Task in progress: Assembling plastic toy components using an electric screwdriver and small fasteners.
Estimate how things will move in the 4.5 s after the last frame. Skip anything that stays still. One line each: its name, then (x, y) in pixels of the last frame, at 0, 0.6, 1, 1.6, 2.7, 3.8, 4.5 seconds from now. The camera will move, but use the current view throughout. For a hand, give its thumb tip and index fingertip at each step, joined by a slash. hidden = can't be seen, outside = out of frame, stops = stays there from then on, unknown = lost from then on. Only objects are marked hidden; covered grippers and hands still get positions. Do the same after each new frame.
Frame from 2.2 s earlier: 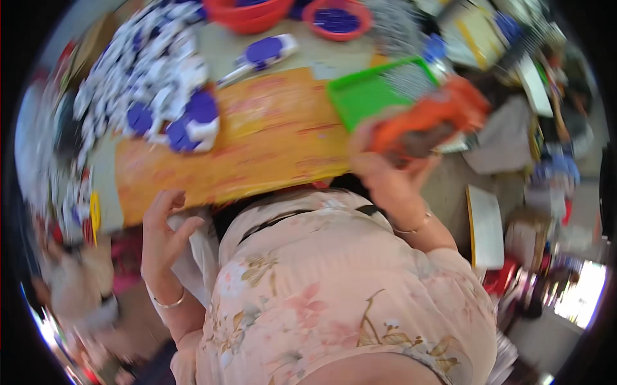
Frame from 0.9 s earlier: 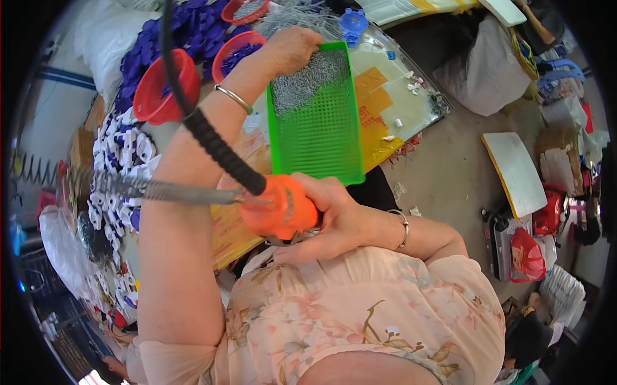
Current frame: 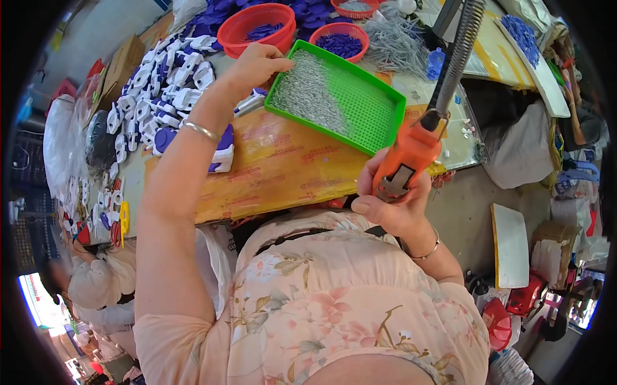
orange electric screwdriver: (409, 160) (353, 133) (197, 55) stops
green tray of screws: (335, 98) (349, 121) (387, 127) (392, 131) stops
left hand: (295, 61)/(291, 68) (298, 91)/(300, 91) (334, 115)/(332, 101) (338, 115)/(339, 99) (340, 112)/(336, 96) (331, 109)/(335, 100) (332, 108)/(336, 99)
right hand: (351, 205)/(368, 163) (337, 215)/(340, 130) (381, 131)/(394, 114) (366, 144)/(364, 135) (402, 113)/(407, 107) (357, 116)/(352, 110) (378, 144)/(379, 135)

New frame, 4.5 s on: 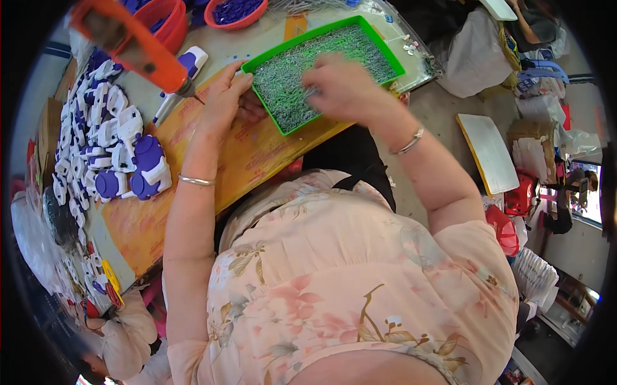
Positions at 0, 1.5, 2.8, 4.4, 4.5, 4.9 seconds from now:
right hand: (313, 92)/(312, 83) (335, 86)/(332, 77) (285, 110)/(282, 96) (344, 83)/(346, 75) (354, 78)/(356, 69) (274, 101)/(264, 96)

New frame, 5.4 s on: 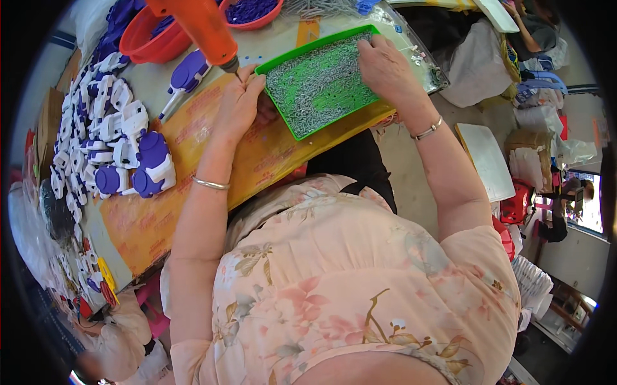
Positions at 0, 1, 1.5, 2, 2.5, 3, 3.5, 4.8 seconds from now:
green tray of screws: (330, 82) (333, 80) (331, 82) (328, 82) (330, 78) (293, 99) (319, 84) (319, 84)
left hand: (262, 75)/(266, 70) (263, 76)/(268, 68) (262, 76)/(266, 69) (260, 76)/(261, 69) (209, 125)/(211, 122) (216, 136)/(219, 134) (231, 141)/(234, 137) (232, 144)/(233, 137)
right hand: (363, 59)/(361, 52) (292, 109)/(280, 94) (330, 70)/(334, 61) (360, 65)/(366, 54) (388, 44)/(388, 46) (360, 62)/(362, 63) (278, 92)/(275, 72) (312, 75)/(316, 65)

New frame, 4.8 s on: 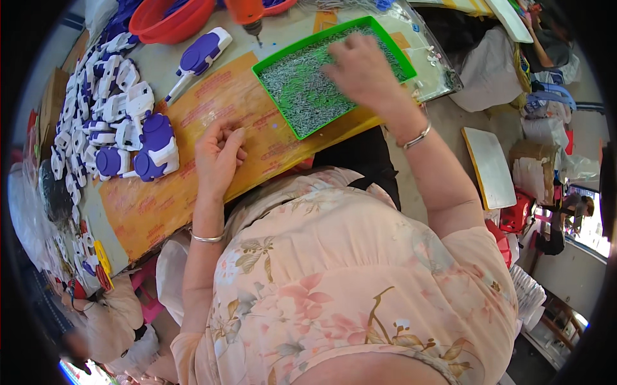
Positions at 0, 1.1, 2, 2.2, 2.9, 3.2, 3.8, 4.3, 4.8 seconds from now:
orange electric screwdriver: (245, 10) (245, 10) (245, 10) (245, 10) (245, 10) (245, 10) (245, 10) (245, 10) outside
green tray of screws: (334, 76) (327, 78) (300, 91) (287, 104) (196, 130) (203, 116) (273, 107) (312, 79) (313, 74)
left hand: (240, 130)/(242, 122) (213, 129)/(213, 125) (236, 119)/(241, 116) (218, 125)/(222, 124) (115, 148)/(126, 143) (117, 125)/(128, 123) (231, 170)/(215, 137) (291, 159)/(278, 126) (288, 137)/(282, 118)
right hand: (327, 66)/(332, 56) (394, 48)/(396, 52) (369, 56)/(374, 58) (358, 68)/(362, 71) (287, 100)/(294, 105) (292, 100)/(298, 105) (307, 39)/(310, 40) (293, 11)/(293, 8) outside

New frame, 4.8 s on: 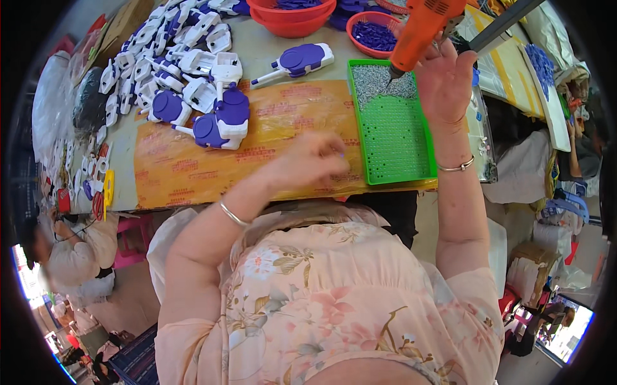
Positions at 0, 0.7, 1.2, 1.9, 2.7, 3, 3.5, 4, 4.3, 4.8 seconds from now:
orange electric screwdriver: (424, 27) (474, 108) (431, 108) (417, 90) (422, 92) (428, 102) (390, 98) (380, 100) (410, 96) (428, 92)
white and purple plastic toy: (302, 60) (304, 58) (309, 152) (330, 162) (331, 162) (331, 162) (331, 162) (331, 161) (329, 161) (326, 152)
left hand: (347, 168)/(344, 149) (301, 66)/(301, 44) (298, 164)/(301, 131) (318, 185)/(326, 148) (320, 184)/(327, 148) (322, 183)/(328, 147) (321, 182)/(330, 147) (323, 182)/(328, 148) (320, 183)/(323, 147) (319, 177)/(317, 140)
right hand: (453, 39)/(432, 31) (503, 107)/(453, 75) (423, 101)/(423, 74) (394, 76)/(406, 71) (401, 75)/(412, 67) (386, 91)/(408, 67) (345, 103)/(359, 85) (328, 107)/(351, 91) (362, 91)/(382, 80) (407, 73)/(415, 71)

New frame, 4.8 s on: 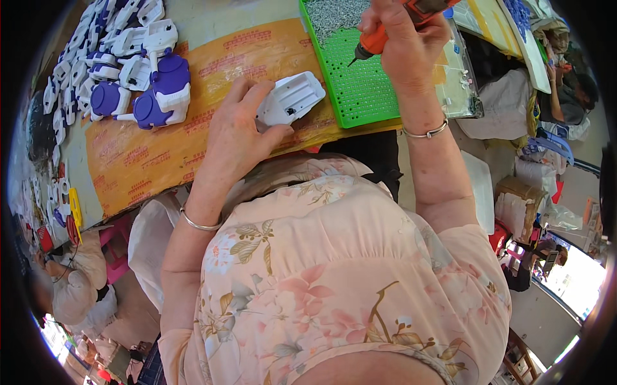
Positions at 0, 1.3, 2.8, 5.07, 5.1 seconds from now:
orange electric screwdriver: (405, 14) (394, 27) (414, 21) (413, 44) (412, 45)
white and purple plastic toy: (286, 101) (289, 102) (260, 100) (244, 60) (242, 64)
left hand: (283, 130)/(273, 90) (288, 130)/(278, 87) (264, 119)/(250, 97) (268, 71)/(230, 37) (267, 66)/(227, 31)
right hand: outside (323, 58)/(337, 29) (377, 11)/(393, 5) (356, 70)/(369, 26) (352, 70)/(367, 28)

